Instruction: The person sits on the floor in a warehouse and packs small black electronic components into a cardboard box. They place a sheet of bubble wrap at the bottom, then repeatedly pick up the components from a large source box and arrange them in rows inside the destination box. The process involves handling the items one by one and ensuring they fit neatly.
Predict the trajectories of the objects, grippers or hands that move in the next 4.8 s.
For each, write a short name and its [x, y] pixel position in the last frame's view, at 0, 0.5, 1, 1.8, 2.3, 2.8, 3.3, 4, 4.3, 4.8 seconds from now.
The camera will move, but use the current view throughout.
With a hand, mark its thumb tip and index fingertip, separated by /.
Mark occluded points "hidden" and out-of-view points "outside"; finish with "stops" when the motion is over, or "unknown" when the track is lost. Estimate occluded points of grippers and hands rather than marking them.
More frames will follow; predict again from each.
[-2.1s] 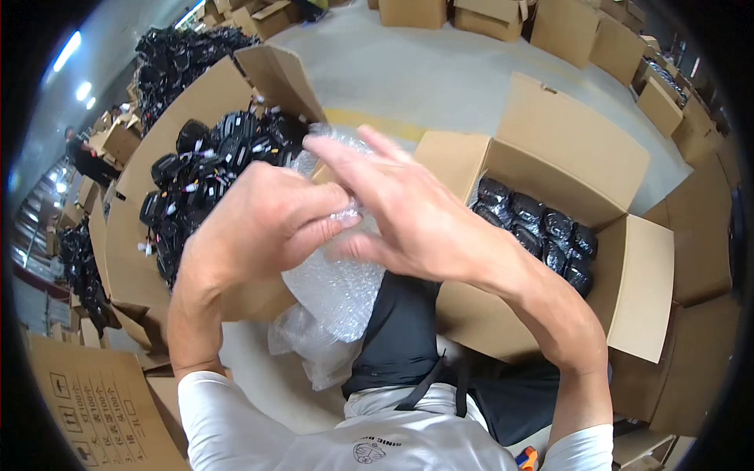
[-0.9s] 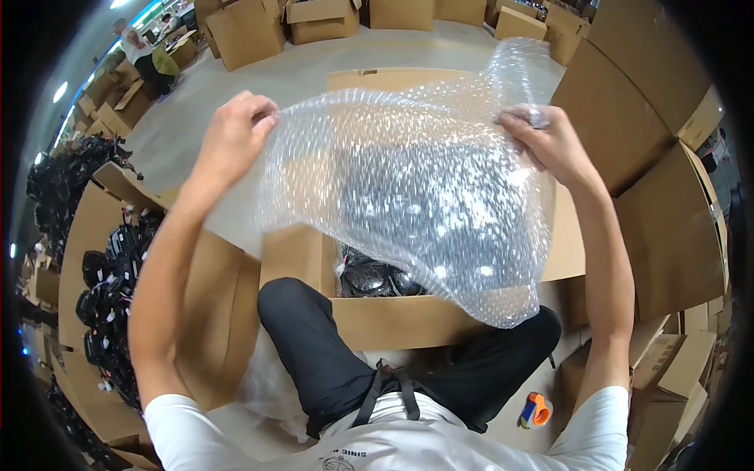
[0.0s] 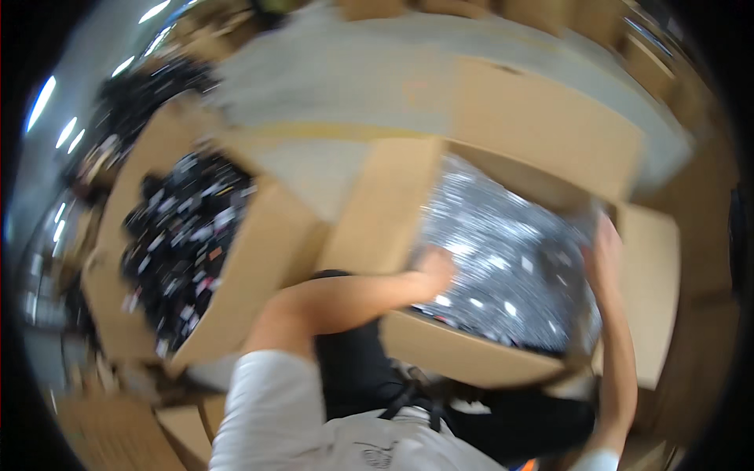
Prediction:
black electronic component: hidden hidden hidden hidden [247, 218] [557, 141] [465, 205] [461, 201] [459, 198] [455, 194]
black electronic component: hidden hidden hidden hidden [212, 154] [374, 155] [355, 146] [408, 164] [438, 166] [513, 204]
left hand: [436, 281]/[439, 269] [319, 230]/[318, 220] [164, 232]/[156, 205] [158, 231]/[152, 218] [197, 179]/[201, 163] [367, 172]/[357, 147] [343, 138]/[348, 138] [372, 144]/[393, 154] [387, 153]/[413, 171] [396, 148]/[403, 154]
right hand: [586, 244]/[599, 209] [498, 324]/[505, 296] [438, 344]/[444, 328] [441, 342]/[455, 325] [330, 289]/[327, 271] [577, 165]/[545, 149] [478, 197]/[474, 201] [441, 184]/[467, 158] [462, 189]/[468, 163] [524, 203]/[535, 207]

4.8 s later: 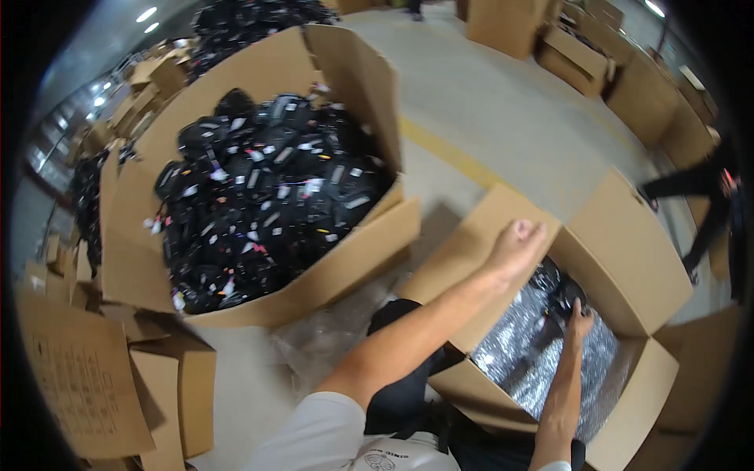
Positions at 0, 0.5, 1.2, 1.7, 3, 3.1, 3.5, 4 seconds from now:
black electronic component: hidden hidden hidden hidden [214, 148] [208, 141] [520, 258] [612, 331]
black electronic component: hidden hidden hidden hidden hidden hidden [503, 203] [568, 324]
black electronic component: hidden hidden hidden hidden hidden hidden [498, 293] [528, 368]
left hand: [543, 227]/[535, 227] [285, 181]/[272, 158] [213, 173]/[218, 159] [225, 184]/[228, 172] [175, 101]/[178, 101] [178, 82]/[186, 82] [485, 179]/[479, 157] [564, 304]/[571, 295]
right hand: [580, 299]/[583, 303] [519, 347]/[525, 342] [502, 354]/[506, 351] [502, 353]/[504, 350] [492, 356]/[495, 352] [488, 355]/[492, 348] [533, 358]/[468, 338] [628, 348]/[624, 336]

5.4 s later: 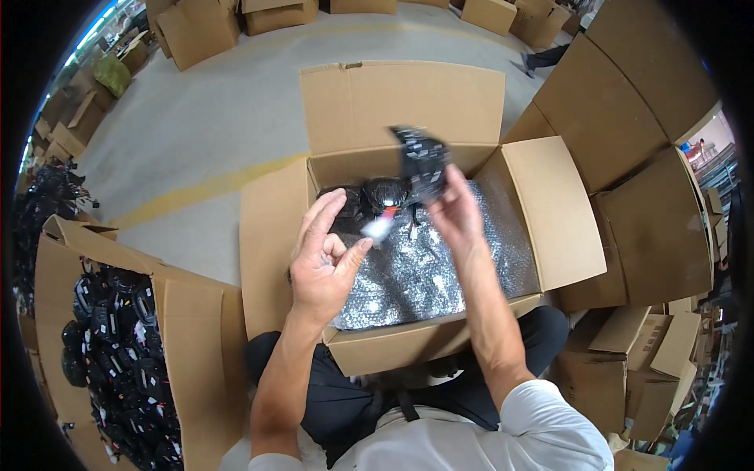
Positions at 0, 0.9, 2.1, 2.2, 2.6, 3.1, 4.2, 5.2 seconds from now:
black electronic component: [422, 165] [475, 194] stops
black electronic component: hidden [337, 266] [365, 239] [372, 238] [355, 250] stops
black electronic component: hidden hidden [141, 395] [141, 395] [143, 363] [297, 270] [403, 245] [403, 245]
black electronic component: hidden hidden hidden hidden hidden hidden [407, 209] [464, 223]
left hand: [363, 238]/[338, 195] [277, 220]/[281, 201] [209, 338]/[209, 330] [168, 347]/[163, 343] [140, 359]/[138, 363] [132, 282]/[130, 272] [228, 319]/[201, 277] [122, 427]/[111, 426]
right hand: [452, 171]/[439, 164] [354, 266]/[316, 298] [376, 241]/[388, 227] [382, 242]/[395, 224] [326, 297]/[324, 275] [311, 285]/[314, 251] [389, 234]/[410, 212] [455, 222]/[465, 214]

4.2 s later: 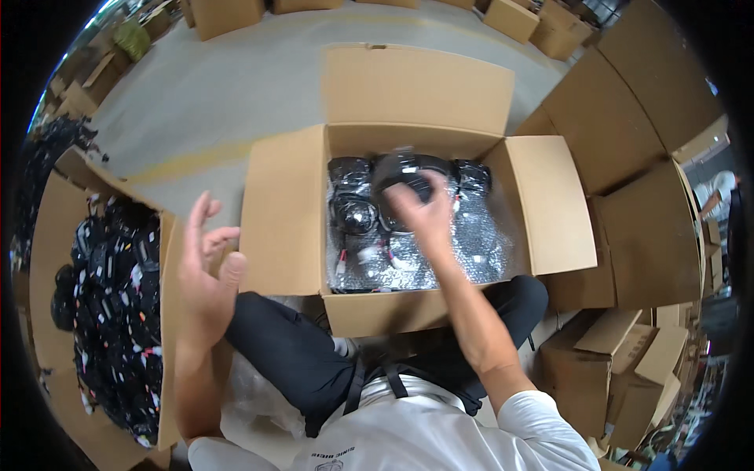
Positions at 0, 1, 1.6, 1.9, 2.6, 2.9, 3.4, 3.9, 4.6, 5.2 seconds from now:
black electronic component: [406, 179] [457, 206] [446, 210] [439, 212] stops
black electronic component: hidden hidden [170, 282] [355, 289] [481, 212] [475, 213] [479, 218] stops
black electronic component: hidden hidden hidden [305, 311] [347, 228] [353, 218] [407, 169] [370, 268] [370, 268] [352, 266]
left hand: [231, 246]/[211, 206] [100, 380]/[89, 379] [131, 312]/[136, 276] [320, 272]/[324, 264] [325, 195]/[318, 197] [325, 194]/[320, 192] [364, 248]/[366, 245] [314, 278]/[310, 278] [146, 344]/[145, 337] [49, 314]/[50, 310]
right hand: [388, 197]/[409, 182] [449, 204]/[460, 199] [346, 220]/[346, 193] [381, 321]/[362, 234] [491, 198]/[499, 200] [466, 208]/[477, 194] [404, 188]/[417, 177] [370, 260]/[376, 263] [376, 261]/[397, 267] [376, 266]/[385, 260]

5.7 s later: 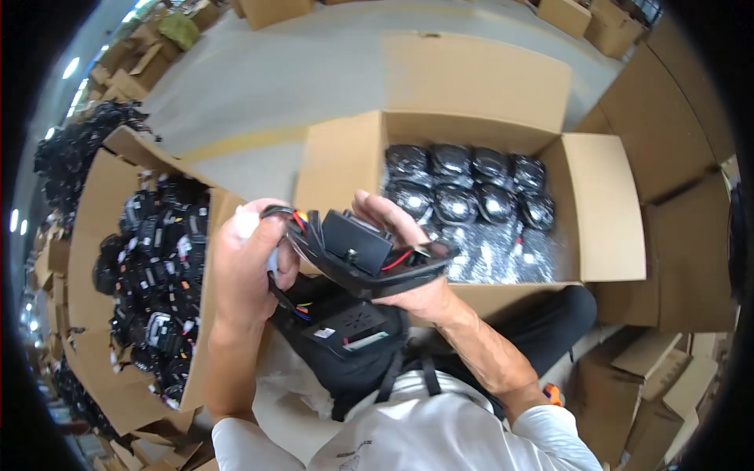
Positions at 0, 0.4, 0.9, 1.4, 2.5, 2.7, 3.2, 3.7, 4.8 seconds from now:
black electronic component: [371, 257] [494, 199] [456, 257] stops
black electronic component: [348, 336] [347, 262] [381, 250] [426, 272] [501, 251] stops
black electronic component: hidden hidden hidden hidden hidden hidden [176, 388] [190, 301] [537, 258]
left hand: [277, 206]/[287, 200] [368, 186]/[371, 179] [353, 148]/[376, 149] [506, 362]/[524, 331] [183, 368]/[170, 356] [188, 388]/[178, 374] [169, 388]/[170, 377] [158, 300]/[156, 265] [508, 276]/[510, 266]
right hand: [364, 298]/[375, 198] [493, 210]/[508, 193] [464, 253]/[477, 251] [473, 246]/[450, 250] [524, 248]/[532, 253] [528, 255]/[533, 252] [531, 257]/[531, 247] [484, 259]/[478, 242] [545, 254]/[559, 249]

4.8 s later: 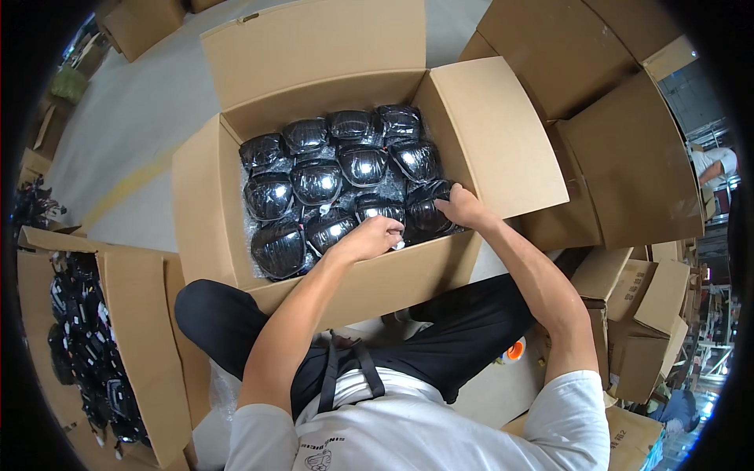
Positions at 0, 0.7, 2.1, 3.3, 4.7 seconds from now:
bubble wrap sheet: [224, 394] [241, 387] [169, 364] [349, 182] [330, 170]
black electronic component: [429, 210] [430, 203] [359, 280] hidden hidden
left hand: [399, 238]/[401, 227] [218, 376]/[216, 376] [332, 397]/[327, 379] [277, 189]/[247, 174] [277, 258]/[259, 234]
right hand: [438, 202]/[455, 192] [439, 209]/[440, 190] [175, 326]/[173, 305] [442, 128]/[432, 105] [385, 183]/[377, 151]

